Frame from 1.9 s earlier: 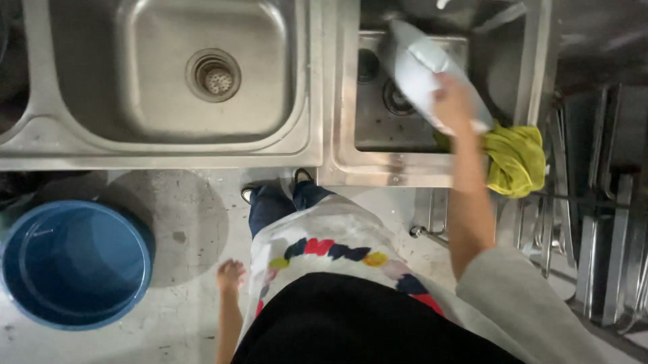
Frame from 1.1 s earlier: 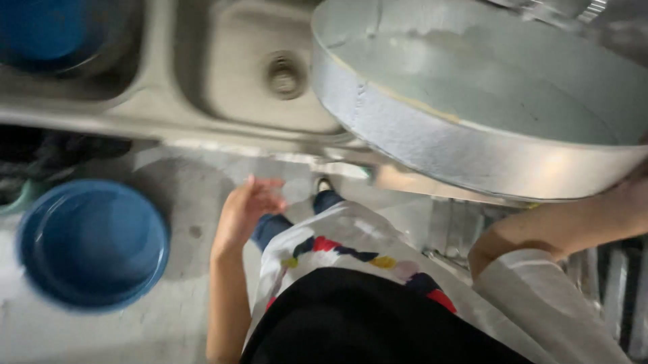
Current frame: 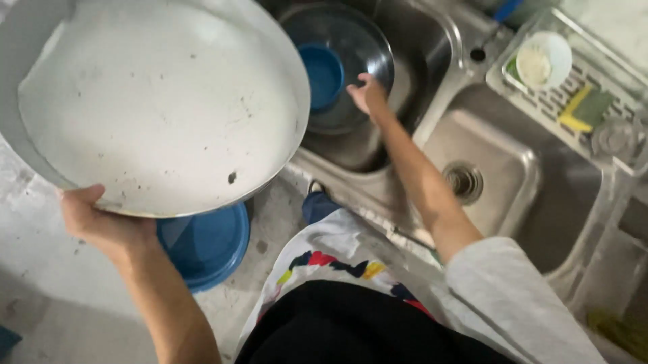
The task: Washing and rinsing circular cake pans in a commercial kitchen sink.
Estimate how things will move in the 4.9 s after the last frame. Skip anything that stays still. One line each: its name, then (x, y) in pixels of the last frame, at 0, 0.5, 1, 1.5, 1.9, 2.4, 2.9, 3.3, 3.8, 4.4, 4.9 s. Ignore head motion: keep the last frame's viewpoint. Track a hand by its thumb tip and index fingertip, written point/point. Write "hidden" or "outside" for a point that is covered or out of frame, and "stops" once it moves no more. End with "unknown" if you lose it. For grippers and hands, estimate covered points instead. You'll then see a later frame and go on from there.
large round aluminum cake pan: (152, 101) (150, 58) (218, 24) (287, 38) (366, 81) (370, 87) (370, 87) (370, 87) (376, 99) (350, 89) (354, 77)
small blue plastic bowl: (316, 77) (317, 45) (347, 87) (428, 76) (479, 86) (457, 76) (466, 78) (493, 98) (468, 113) (506, 175) (487, 162)
left hand: (90, 189)/(89, 165) (79, 120)/(65, 92) (150, 57)/(127, 11) (220, 54)/(201, 8) (299, 83)/(301, 59) (382, 117)/(383, 73) (394, 94)/(403, 58) (402, 163)/(425, 147) (403, 74)/(411, 53) (354, 59)/(356, 34) (295, 50)/(309, 29)
right hand: (348, 87)/(357, 74) (343, 65)/(342, 29) (351, 114)/(364, 91) (426, 115)/(454, 92) (469, 129)/(511, 104) (447, 119)/(499, 91) (442, 126)/(497, 92) (464, 133)/(514, 125) (451, 149)/(496, 138) (502, 196)/(518, 188) (428, 120)/(437, 95)

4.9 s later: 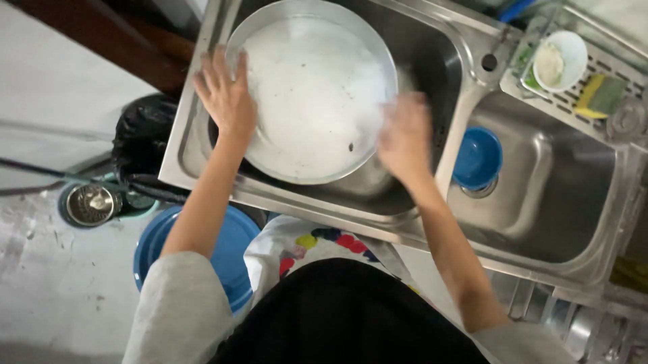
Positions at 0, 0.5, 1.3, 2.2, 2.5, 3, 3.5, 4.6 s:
large round aluminum cake pan: (309, 91) (306, 83) (301, 75) (304, 76) (308, 77) (308, 79) (289, 77) (415, 112)
left hand: (238, 83)/(247, 59) (222, 116)/(210, 89) (218, 98)/(208, 81) (217, 104)/(208, 84) (218, 108)/(210, 85) (225, 109)/(217, 88) (203, 91)/(196, 71) (439, 83)/(429, 33)
right hand: (395, 125)/(398, 98) (235, 99)/(218, 75) (349, 75)/(357, 55) (292, 161)/(290, 159) (242, 106)/(229, 91) (286, 94)/(280, 61) (365, 66)/(365, 23) (415, 83)/(396, 49)

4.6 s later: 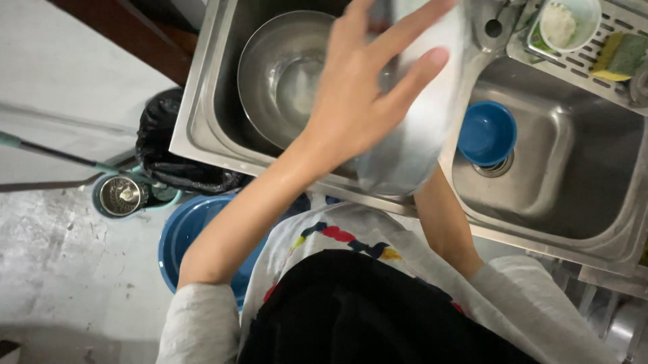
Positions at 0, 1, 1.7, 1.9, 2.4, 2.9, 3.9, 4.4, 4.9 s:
large round aluminum cake pan: (415, 96) (268, 32) (313, 61) (313, 77) (339, 84) (357, 92) (358, 85) (358, 85) (336, 83)
large stainless steel mixing bowl: (304, 81) (315, 88) (465, 116) (539, 118) (595, 81) (548, 72) (558, 58) (488, 30) (418, 19)
left hand: (434, 59)/(422, 9) (168, 59)/(170, 17) (215, 27)/(234, 3) (276, 45)/(310, 26) (326, 105)/(350, 102) (332, 154)/(353, 148) (427, 106)/(424, 77) (398, 150)/(398, 134) (290, 98)/(270, 115)
right hand: (417, 70)/(398, 39) (372, 116)/(371, 113) (543, 166)/(533, 158) (615, 175)/(586, 170) outside/(623, 162) (612, 144)/(638, 101) outside/(637, 115) (589, 82)/(605, 21) (513, 50)/outside

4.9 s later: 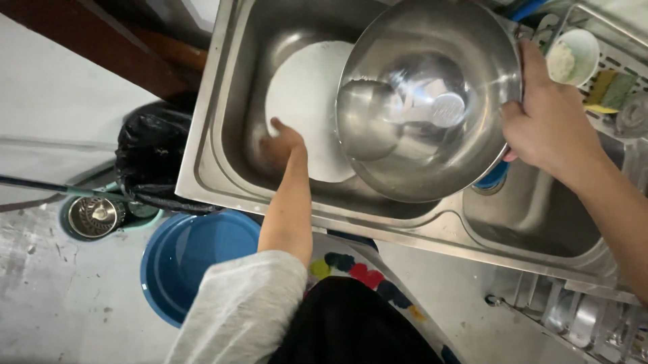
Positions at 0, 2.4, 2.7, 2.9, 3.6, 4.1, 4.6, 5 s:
large round aluminum cake pan: (326, 111) (365, 119) (358, 129) (354, 151) (312, 104) (354, 132) (317, 150) (255, 155)
large stainless steel mixing bowl: (429, 99) hidden (577, 198) (510, 164) (360, 130) (380, 132) (408, 135) (408, 135)
left hand: (276, 120)/(254, 136) (272, 33)/(288, 41) outside outside/(246, 33) outside (218, 65)/(254, 53) (150, 120)/(172, 106) (88, 169)/(131, 139)

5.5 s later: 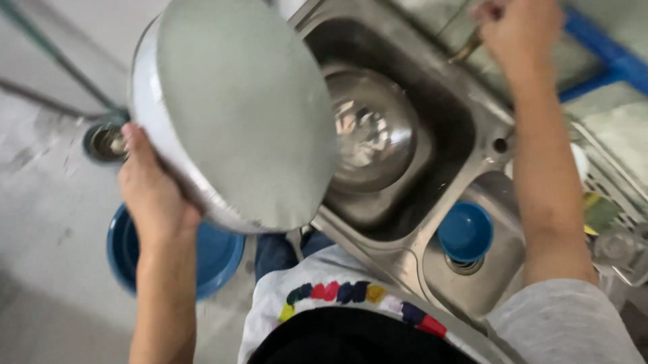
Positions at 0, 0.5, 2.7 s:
large round aluminum cake pan: (235, 113) (298, 120) outside
left hand: (123, 131)/(158, 124) (164, 153)/(198, 132) outside
right hand: (470, 22)/(485, 20) (449, 112)/(444, 99) outside

